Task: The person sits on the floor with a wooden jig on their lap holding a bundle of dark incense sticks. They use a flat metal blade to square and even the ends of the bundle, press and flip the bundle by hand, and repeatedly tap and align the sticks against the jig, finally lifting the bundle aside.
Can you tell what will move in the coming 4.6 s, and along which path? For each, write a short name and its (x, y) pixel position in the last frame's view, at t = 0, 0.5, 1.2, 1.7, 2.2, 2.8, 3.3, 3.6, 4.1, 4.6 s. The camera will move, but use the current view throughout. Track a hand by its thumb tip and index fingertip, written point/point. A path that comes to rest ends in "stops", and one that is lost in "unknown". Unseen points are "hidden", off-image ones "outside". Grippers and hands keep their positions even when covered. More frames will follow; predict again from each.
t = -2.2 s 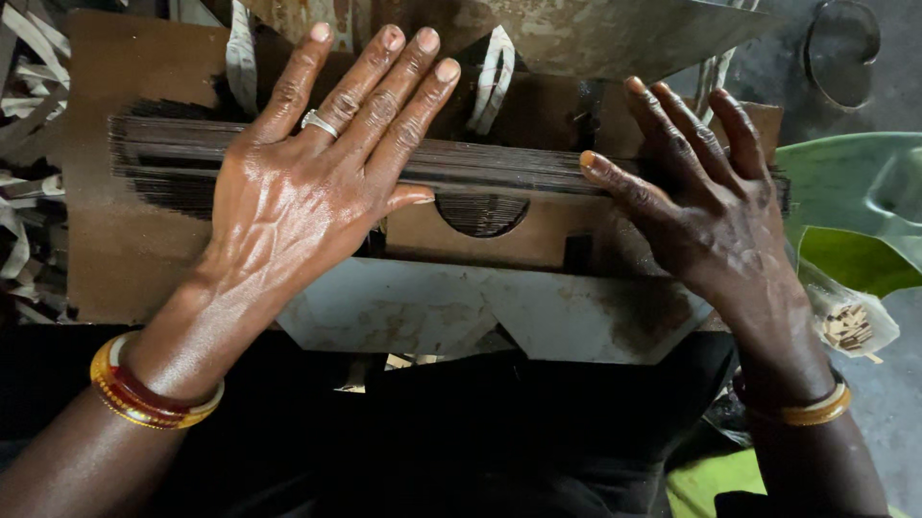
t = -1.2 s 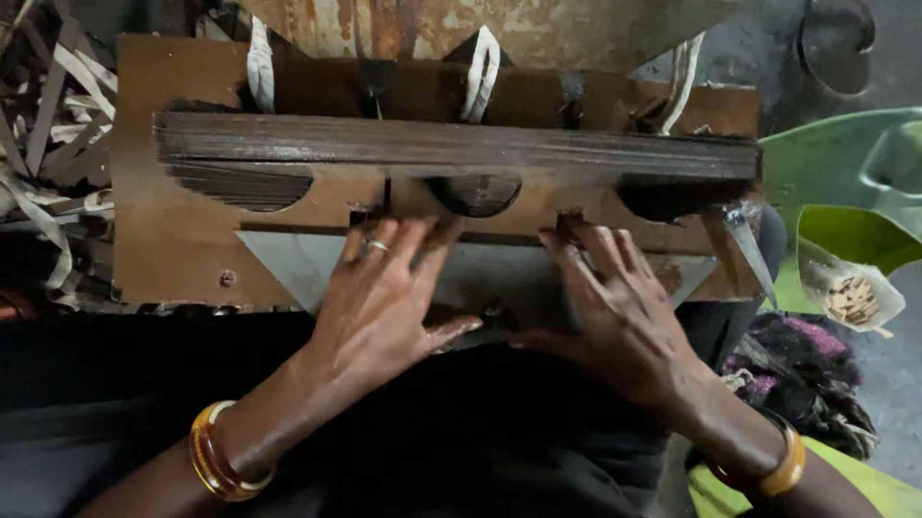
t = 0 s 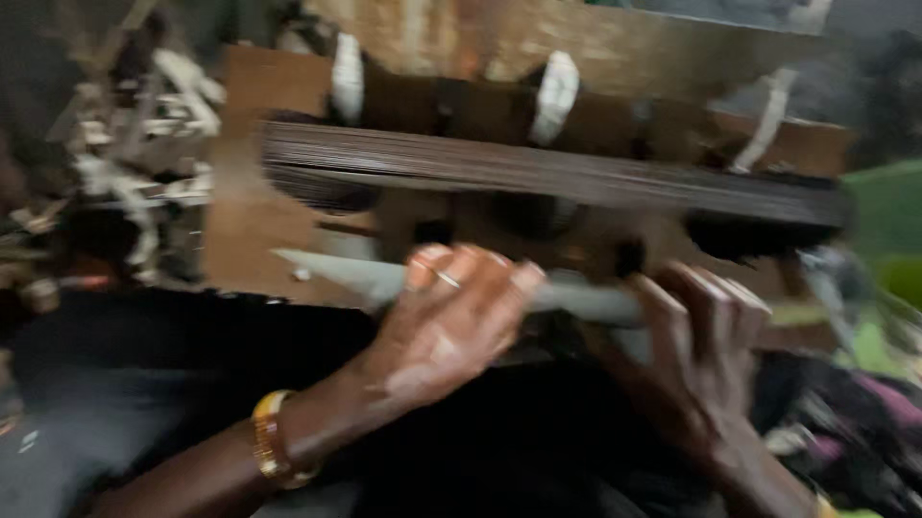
thin trapezoid metal sheet: (483, 292) (430, 221) (433, 180) (442, 183) (466, 182) (477, 179) (462, 185) (464, 184) (472, 187) (479, 188)
left hand: (514, 311)/(534, 261) (265, 193)/(269, 177) (213, 143)/(204, 141) (292, 179)/(269, 114) (454, 189)/(436, 166) (459, 180)/(448, 158) (432, 192)/(478, 78) (443, 194)/(483, 77) (468, 191)/(499, 69) (480, 198)/(509, 69)
right hand: (593, 340)/(644, 278) (636, 292)/(657, 251) (605, 229)/(614, 193) (618, 209)/(643, 194) (638, 192)/(657, 203) (623, 184)/(644, 182) (613, 202)/(608, 120) (626, 206)/(618, 134) (640, 195)/(627, 140) (658, 188)/(633, 146)

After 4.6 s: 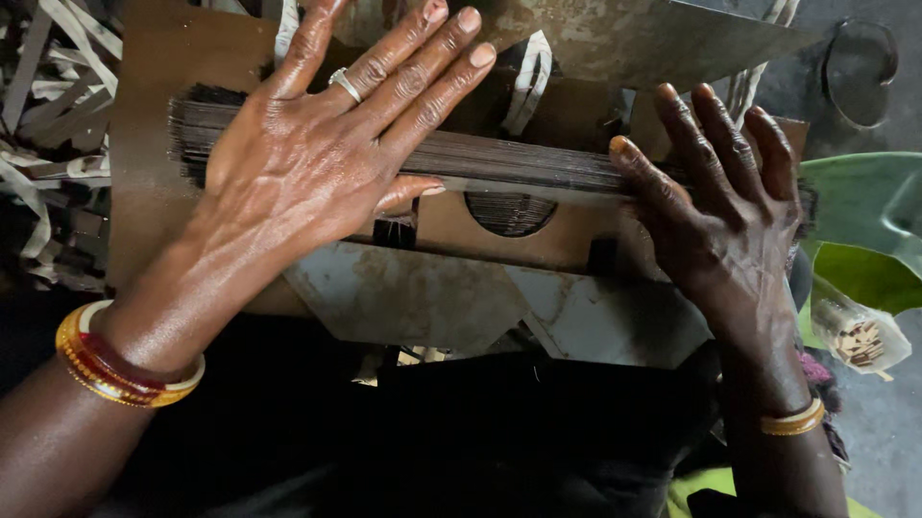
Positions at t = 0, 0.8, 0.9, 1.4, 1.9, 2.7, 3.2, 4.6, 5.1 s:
thin trapezoid metal sheet: (612, 317) (612, 317) (612, 317) (620, 330) (570, 308) (657, 214) (656, 200) (576, 197) (579, 195)
left hand: (455, 195)/(490, 50) (468, 200)/(502, 54) (522, 275)/(575, 190) (493, 345)/(487, 249) (450, 301)/(485, 266) (512, 190)/(622, 189) (538, 167)/(544, 170) (473, 195)/(508, 83) (464, 204)/(500, 85)
right hand: (635, 183)/(615, 140) (621, 205)/(632, 133) (610, 249)/(643, 178) (536, 336)/(573, 260) (587, 326)/(597, 279) (876, 248)/(842, 235) (840, 254)/(828, 201) (641, 205)/(620, 162) (650, 193)/(612, 161)

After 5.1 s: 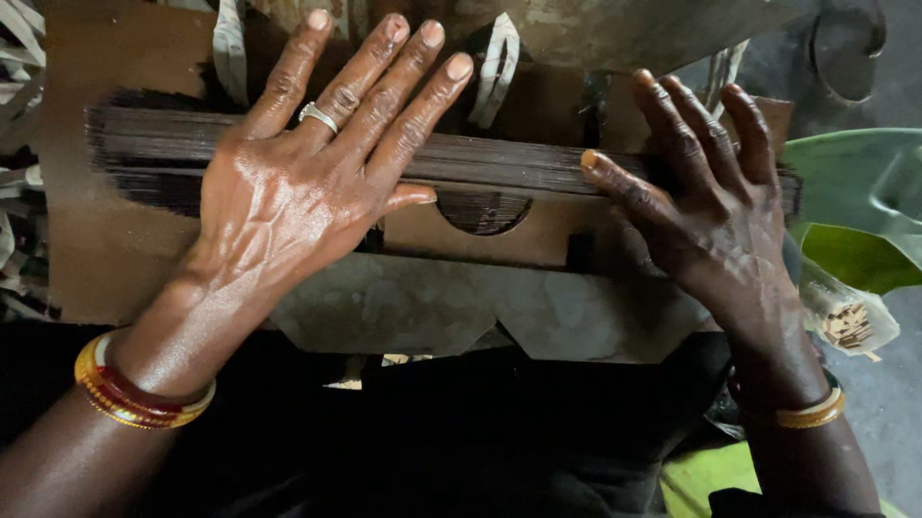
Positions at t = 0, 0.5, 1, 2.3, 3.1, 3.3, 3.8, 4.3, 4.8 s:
thin trapezoid metal sheet: (540, 191) (573, 208) (573, 208) hidden hidden hidden hidden hidden hidden
thin trapezoid metal sheet: (389, 304) (389, 304) (311, 275) (359, 180) (377, 173) (371, 183) (360, 182) (400, 172) (411, 178)
left hand: (428, 201)/(452, 73) (432, 203)/(465, 91) (464, 337)/(453, 247) (60, 141)/(44, 132) (117, 169)/(121, 155) (287, 182)/(267, 106) (417, 174)/(407, 174) (368, 187)/(404, 47) (393, 194)/(423, 51)
right hand: (625, 181)/(581, 150) (593, 220)/(588, 149) (524, 337)/(546, 249) (584, 234)/(582, 198) (578, 204)/(593, 179) (569, 199)/(602, 181) (579, 193)/(597, 195) (569, 192)/(577, 115) (587, 201)/(581, 126)

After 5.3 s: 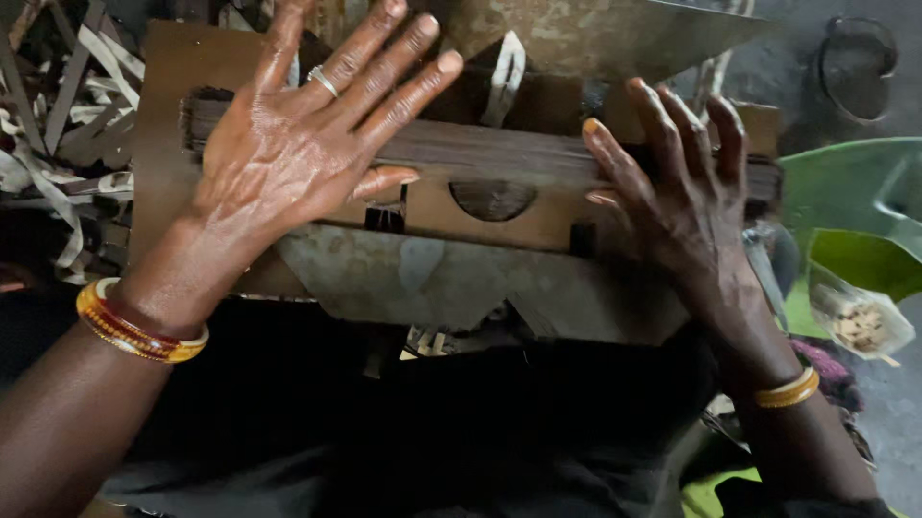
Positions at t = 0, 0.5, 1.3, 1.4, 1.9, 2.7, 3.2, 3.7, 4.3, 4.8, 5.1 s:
thin trapezoid metal sheet: (439, 176) (407, 163) hidden hidden hidden hidden hidden hidden hidden hidden hidden
thin trapezoid metal sheet: (598, 298) (570, 292) (525, 290) (539, 290) (604, 201) (581, 179) (572, 181) (580, 183) (558, 189) (561, 165) (565, 162)
flat metal knife: (766, 281) (766, 281) (766, 281) (766, 281) (766, 281) (766, 281) (766, 281) (766, 281) (766, 281) (753, 249) (856, 212)
left hand: (419, 183)/(454, 58) (475, 328)/(472, 230) (401, 277)/(446, 255) (400, 274)/(452, 257) (445, 181)/(529, 176) (479, 153)/(485, 152) (478, 162)/(478, 165) (481, 144)/(477, 161) (490, 158)/(490, 152) (463, 168)/(469, 149) (462, 174)/(468, 159)
right hand: (585, 192)/(593, 120) (538, 317)/(560, 238) (554, 309)/(561, 267) (617, 318)/(610, 272) (841, 226)/(806, 204) (795, 214)/(776, 191) (786, 221)/(778, 196) (795, 219)/(778, 203) (784, 199)/(771, 177) (735, 268)/(766, 235) (821, 286)/(824, 262)

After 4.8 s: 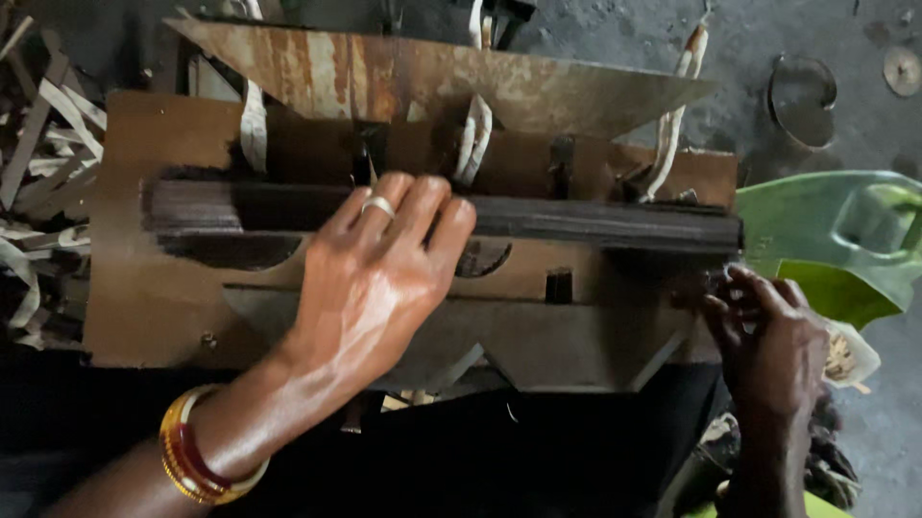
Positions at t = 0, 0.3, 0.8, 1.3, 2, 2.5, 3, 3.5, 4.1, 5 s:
thin trapezoid metal sheet: (533, 239) (537, 248) (539, 248) (531, 248) (521, 233) (509, 230) (509, 235) (507, 238) (508, 247) hidden
flat metal knife: (723, 288) (815, 252) (723, 342) (668, 315) (738, 167) (635, 182) stops
left hand: (436, 232)/(442, 216) (436, 237)/(441, 225) (448, 239)/(446, 231) (447, 232)/(443, 228) (446, 237)/(446, 222) (439, 243)/(435, 122) (421, 242)/(423, 128) (416, 244)/(413, 129) (410, 250)/(410, 136) (429, 205)/(426, 130)
right hand: (708, 305)/(735, 272) (789, 321)/(791, 296) (626, 316)/(639, 313) (572, 294)/(584, 280) (634, 210)/(646, 185) (618, 265)/(612, 169) (607, 251)/(590, 174) (590, 247)/(573, 176) (584, 251)/(578, 180) (565, 179)/(550, 115)

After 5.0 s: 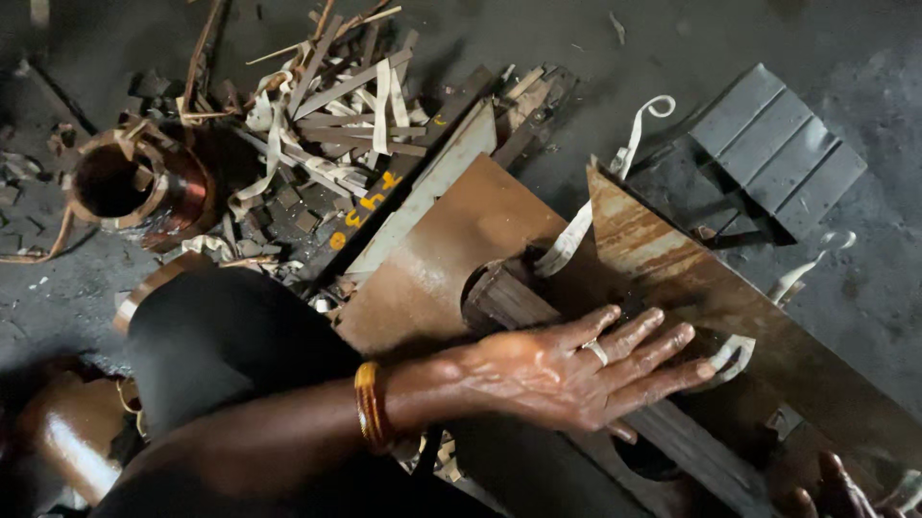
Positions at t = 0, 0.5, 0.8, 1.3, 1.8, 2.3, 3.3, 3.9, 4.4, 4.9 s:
thin trapezoid metal sheet: hidden hidden hidden (486, 443) (486, 445) outside (593, 414) (606, 424) (586, 429) (601, 417)
left hand: (635, 406)/(697, 374) (637, 427)/(702, 357) outside/(661, 487) outside/(589, 469) outside/(599, 471) outside (471, 300)/(470, 302) (486, 292)/(481, 292) (449, 276)/(437, 283) (423, 288)/(429, 292)
right hand: (756, 455)/(787, 399) (761, 475)/(807, 431) outside outside outside outside outside/(731, 514) (689, 512)/(719, 504) outside/(714, 517) outside

